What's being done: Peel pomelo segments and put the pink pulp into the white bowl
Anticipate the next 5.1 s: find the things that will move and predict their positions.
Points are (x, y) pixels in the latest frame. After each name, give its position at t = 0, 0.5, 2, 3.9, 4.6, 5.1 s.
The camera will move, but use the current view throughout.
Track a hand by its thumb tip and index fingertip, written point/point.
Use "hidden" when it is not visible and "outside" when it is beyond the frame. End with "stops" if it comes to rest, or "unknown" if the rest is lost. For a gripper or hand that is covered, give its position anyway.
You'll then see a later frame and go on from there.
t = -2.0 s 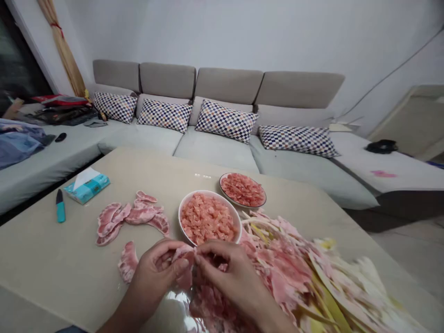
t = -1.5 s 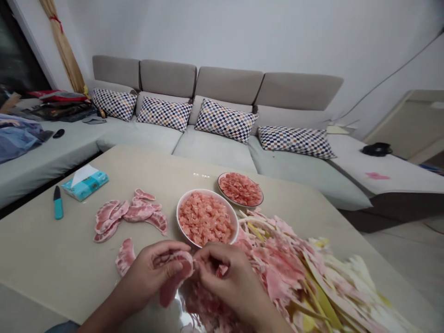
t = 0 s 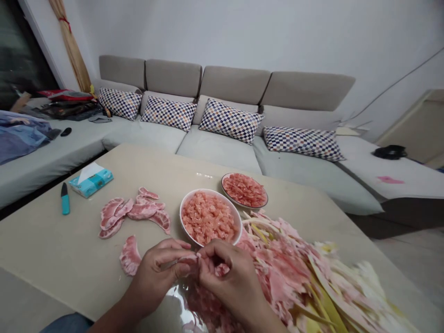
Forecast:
pink pomelo segment: (187, 264) (169, 244) (172, 249) (171, 248) (177, 252) (176, 256)
left hand: (191, 264)/(198, 258) (168, 230)/(170, 233) (173, 239)/(172, 239) (170, 235)/(171, 231) (180, 250)/(180, 251) (173, 245)/(174, 251)
right hand: (204, 258)/(200, 265) (231, 287)/(235, 309) (200, 271)/(197, 271) (194, 278)/(198, 296) (190, 263)/(189, 270) (205, 251)/(204, 258)

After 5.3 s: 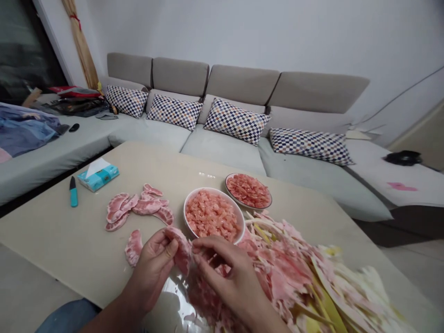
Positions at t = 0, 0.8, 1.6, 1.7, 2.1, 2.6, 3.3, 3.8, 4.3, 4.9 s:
pink pomelo segment: (181, 249) (180, 247) (180, 247) (180, 247) (179, 249) (169, 235) (177, 245) (172, 241) stops
left hand: (181, 238)/(180, 243) (177, 237)/(177, 239) (181, 240)/(179, 244) (180, 239)/(179, 244) (178, 238)/(177, 237) (165, 225)/(162, 222) (178, 240)/(178, 242) (168, 228)/(166, 223) (174, 234)/(170, 229) (183, 243)/(180, 245)
right hand: (199, 255)/(193, 249) (207, 254)/(202, 259) (193, 259)/(189, 265) (193, 259)/(190, 266) (194, 262)/(193, 266) (201, 277)/(200, 290) (188, 262)/(186, 281) (192, 256)/(182, 259) (189, 258)/(180, 253) (197, 257)/(188, 260)

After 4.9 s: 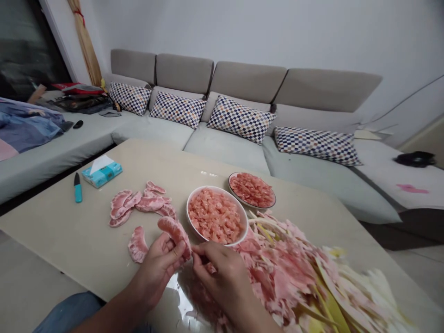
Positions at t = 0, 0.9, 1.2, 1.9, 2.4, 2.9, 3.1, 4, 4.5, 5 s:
pink pomelo segment: (176, 235) (189, 248) (190, 249) (180, 243) (177, 242) (189, 248) (189, 250) (190, 265) (191, 292) (177, 266)
left hand: (187, 240)/(183, 241) (197, 264)/(195, 255) (197, 259)/(196, 255) (182, 234)/(186, 242) (181, 236)/(186, 224) (192, 250)/(191, 239) (194, 251)/(195, 245) (194, 270)/(200, 266) (192, 294)/(197, 299) (179, 237)/(185, 242)
right hand: (200, 254)/(191, 257) (228, 268)/(222, 281) (213, 270)/(207, 269) (209, 276)/(196, 277) (205, 284)/(190, 283) (204, 253)/(196, 253) (204, 254)/(197, 257) (201, 265)/(211, 271) (225, 251)/(227, 258) (213, 260)/(226, 286)

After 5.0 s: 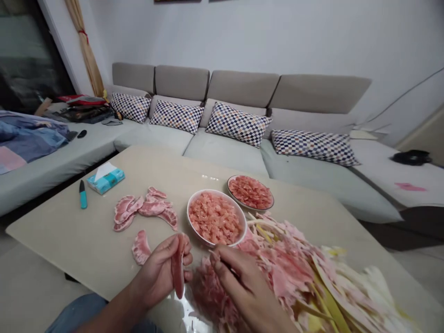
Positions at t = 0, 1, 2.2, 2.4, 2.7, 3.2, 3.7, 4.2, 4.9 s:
pink pomelo segment: (179, 265) (166, 287) (186, 293) (195, 295) (196, 287) (190, 284) (190, 284) (188, 280) (193, 296)
left hand: (180, 238)/(186, 242) (173, 255)/(174, 262) (193, 295)/(196, 271) (199, 293)/(210, 278) (200, 286)/(210, 273) (197, 278)/(204, 274) (197, 277)/(204, 271) (192, 268)/(203, 276) (204, 327)/(214, 289)
right hand: (211, 257)/(223, 281) (178, 283)/(176, 274) (190, 290)/(191, 296) (197, 292)/(197, 302) (208, 292)/(208, 300) (196, 287)/(198, 294) (185, 294)/(191, 316) (189, 289)/(192, 307) (212, 300)/(217, 324)

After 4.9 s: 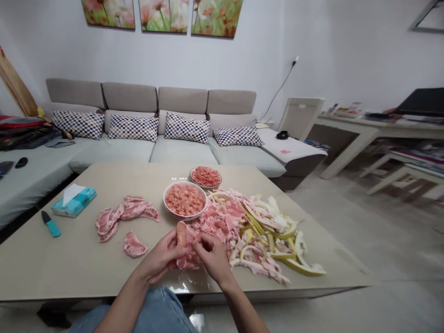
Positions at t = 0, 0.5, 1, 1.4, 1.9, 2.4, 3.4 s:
pink pomelo segment: (182, 243) (181, 242) (182, 245) (183, 247) (181, 237) (177, 233) (182, 232)
left hand: (191, 249)/(193, 234) (191, 249)/(191, 235) (189, 238)/(189, 238) (188, 238)/(190, 236) (180, 229)/(179, 224) (173, 227)/(175, 217) (183, 237)/(183, 220)
right hand: (193, 241)/(199, 252) (190, 240)/(189, 239) (191, 233)/(188, 238) (193, 232)/(188, 236) (208, 227)/(203, 231) (222, 238)/(214, 231) (198, 237)/(195, 229)

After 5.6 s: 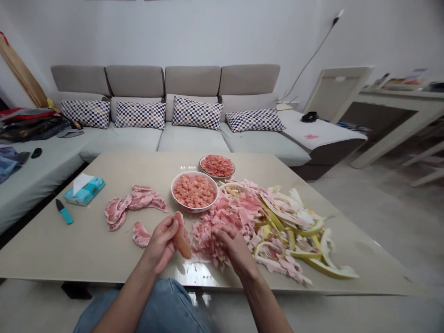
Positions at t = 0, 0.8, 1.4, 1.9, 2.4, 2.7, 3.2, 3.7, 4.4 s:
pink pomelo segment: (181, 237) (187, 239) (180, 234) (173, 228) (178, 224) (180, 226) stops
left hand: (180, 222)/(181, 222) (185, 223)/(187, 221) (178, 219)/(181, 215) (166, 215)/(168, 214) (192, 232)/(184, 214) (195, 235)/(188, 217) (198, 238)/(191, 221) (196, 237)/(191, 225) (185, 225)/(187, 223)
right hand: (212, 227)/(212, 238) (192, 231)/(194, 240) (200, 243)/(203, 255) (199, 239)/(196, 248) (192, 234)/(191, 240) (196, 234)/(197, 243) (206, 231)/(205, 238) (209, 226)/(202, 227) (198, 244)/(193, 232)

